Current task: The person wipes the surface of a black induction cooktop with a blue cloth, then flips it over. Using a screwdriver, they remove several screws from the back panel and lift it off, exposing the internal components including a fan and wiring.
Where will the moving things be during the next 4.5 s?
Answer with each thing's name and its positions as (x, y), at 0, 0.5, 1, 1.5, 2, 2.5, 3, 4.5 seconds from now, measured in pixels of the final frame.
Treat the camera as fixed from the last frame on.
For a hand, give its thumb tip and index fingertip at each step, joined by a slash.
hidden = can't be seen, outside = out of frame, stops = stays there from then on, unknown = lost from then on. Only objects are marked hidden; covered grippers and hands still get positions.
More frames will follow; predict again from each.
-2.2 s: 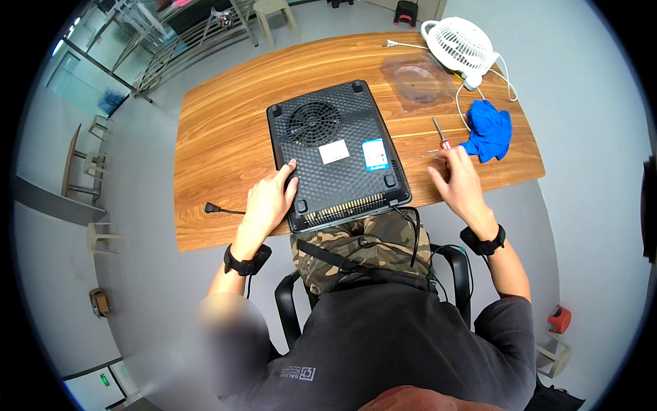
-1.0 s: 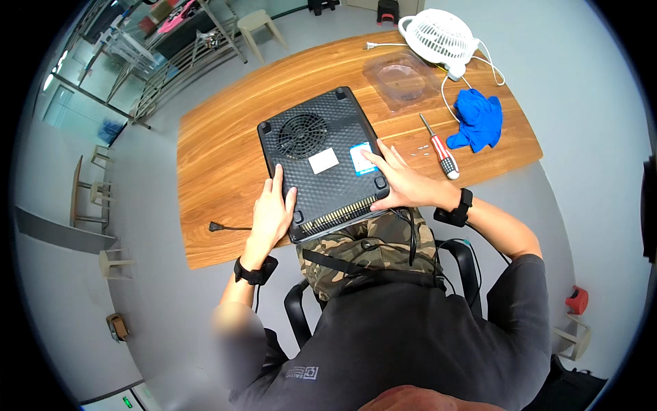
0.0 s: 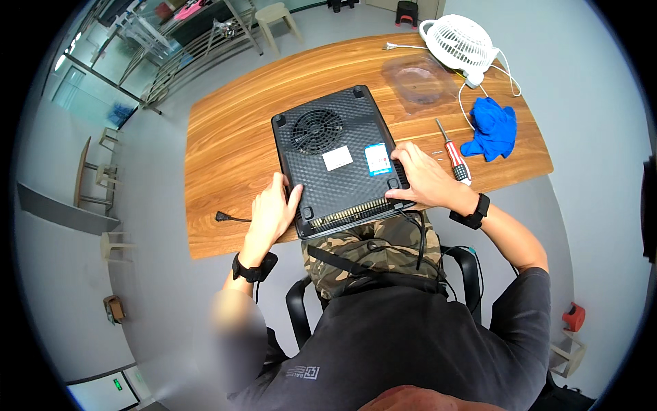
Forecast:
black cooktop base housing with fan and copper coil: (338, 159) (338, 159) (336, 159) (336, 159) (335, 160) (339, 158) (334, 159) (248, 154)
black cooktop top panel: hidden hidden hidden hidden hidden (411, 188) (401, 179) (336, 158)
left hand: (301, 188)/(285, 186) (317, 210)/(298, 212) (313, 208)/(299, 212) (313, 210)/(297, 213) (311, 209)/(296, 213) (305, 204)/(288, 213) (358, 93)/(320, 97) (235, 97)/(221, 115)
right hand: (389, 196)/(392, 156) (388, 191)/(398, 177) (386, 187)/(404, 181) (385, 187)/(403, 181) (385, 177)/(405, 178) (391, 131)/(389, 152) (369, 110)/(383, 128) (319, 194)/(325, 199)

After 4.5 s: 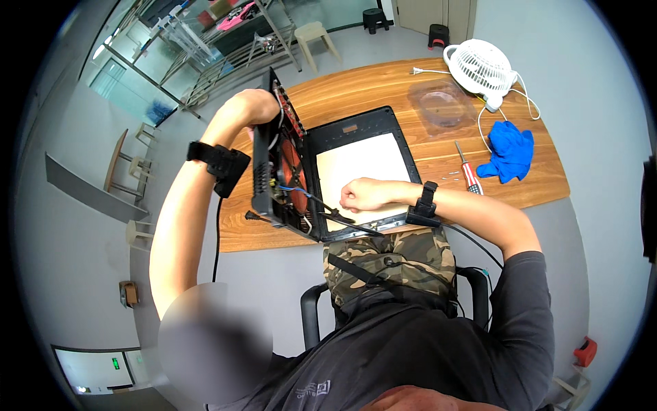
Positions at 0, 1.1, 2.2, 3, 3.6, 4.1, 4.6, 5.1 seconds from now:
black cooktop base housing with fan and copper coil: (283, 159) (348, 155) (364, 165) stops
black cooktop top panel: (362, 172) (383, 221) (369, 223) stops
black power cord with plug: (344, 223) (344, 223) (344, 223) (344, 222) (359, 227) (326, 250) (299, 237) (300, 226)
left hand: (276, 108)/(262, 122) (289, 129)/(291, 140) (313, 147)/(319, 154) (306, 220)/(305, 215) (314, 237)/(311, 232) (283, 251)/(286, 244) (263, 276)/(268, 273) (289, 270)/(290, 266)
right hand: (343, 203)/(349, 208) (405, 147)/(412, 152) (417, 161)/(426, 161) (418, 225)/(419, 220) (399, 226)/(398, 221) (400, 225)/(396, 220) (397, 226)/(393, 220) (404, 211)/(402, 193)

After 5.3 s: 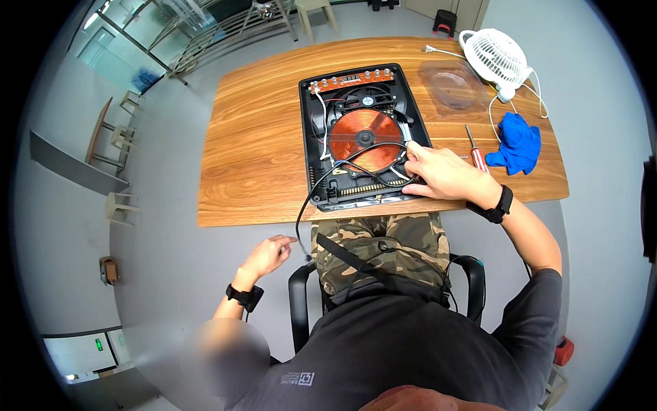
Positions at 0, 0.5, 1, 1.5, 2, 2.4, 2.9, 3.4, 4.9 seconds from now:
black power cord with plug: (307, 199) (325, 177) (361, 202) (328, 216) (328, 210) (330, 209) (328, 215) (329, 217) (320, 230)
left hand: (286, 251)/(291, 245) (312, 213)/(308, 195) (320, 218)/(322, 212) (321, 216)/(320, 216) (329, 215)/(321, 230) (328, 215)/(326, 232) (326, 225)/(326, 239) (330, 229)/(327, 242) (307, 147)/(296, 158)
right hand: (410, 190)/(417, 174) (395, 162)/(407, 150) (380, 157)/(382, 166) (329, 234)/(333, 237) (351, 239)/(354, 235) (404, 172)/(405, 168) (344, 176)/(341, 171) (348, 174)/(346, 165) (480, 168)/(493, 166)

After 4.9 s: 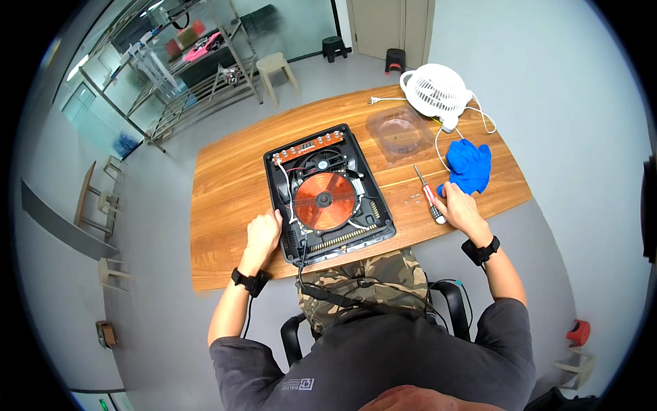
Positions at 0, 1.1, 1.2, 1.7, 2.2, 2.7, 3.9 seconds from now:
screwdriver with stars-and-stripes handle: (429, 195) (429, 195) (429, 195) (429, 195) (427, 194) (427, 155) (333, 107)
left hand: (279, 212)/(272, 222) (278, 213)/(270, 222) (276, 213)/(268, 222) (273, 214)/(265, 225) (273, 216)/(266, 225) (280, 215)/(271, 224) (310, 122)/(309, 117)
right hand: (434, 201)/(446, 195) (427, 211)/(439, 200) (427, 212)/(438, 201) (426, 214)/(437, 207) (428, 214)/(439, 208) (442, 168)/(448, 161) (327, 102)/(341, 96)

